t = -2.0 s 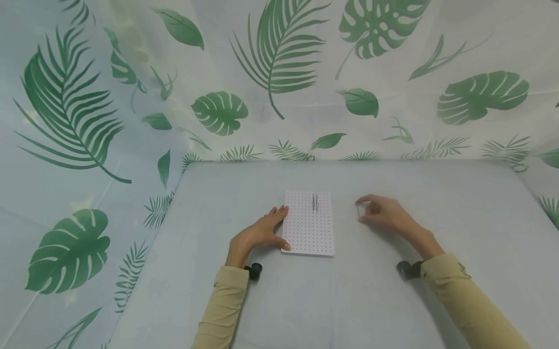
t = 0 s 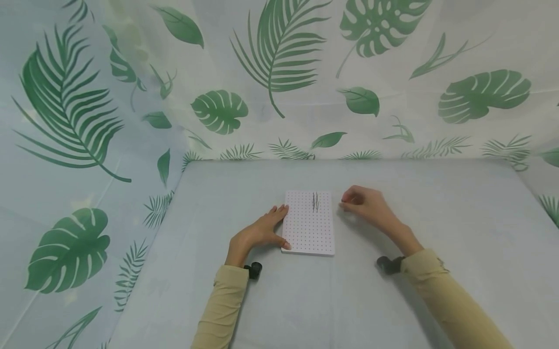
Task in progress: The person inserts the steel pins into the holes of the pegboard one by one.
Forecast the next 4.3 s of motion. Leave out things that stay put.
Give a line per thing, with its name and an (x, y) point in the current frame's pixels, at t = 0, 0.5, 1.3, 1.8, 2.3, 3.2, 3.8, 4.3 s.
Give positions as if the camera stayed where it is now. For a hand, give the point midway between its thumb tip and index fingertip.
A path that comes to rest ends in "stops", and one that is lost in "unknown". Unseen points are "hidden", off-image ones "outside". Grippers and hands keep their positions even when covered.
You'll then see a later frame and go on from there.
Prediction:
thin steel pin: (341, 203) (330, 203) (317, 206) stops
right hand: (351, 204) (341, 203) (327, 206) (326, 208) (326, 212) (366, 208) (374, 207) (379, 207)

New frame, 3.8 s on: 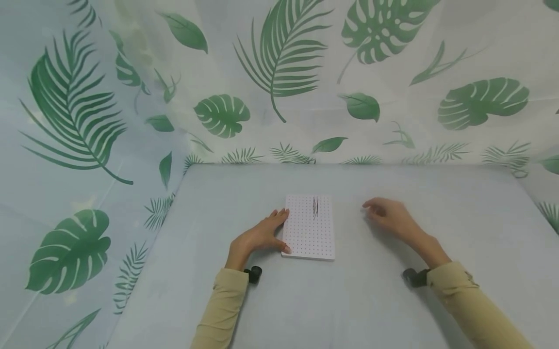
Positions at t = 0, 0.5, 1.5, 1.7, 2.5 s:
thin steel pin: hidden (372, 211) (373, 211) (370, 209) (352, 206)
right hand: (374, 211) (379, 212) (382, 211) (379, 210) (361, 207)

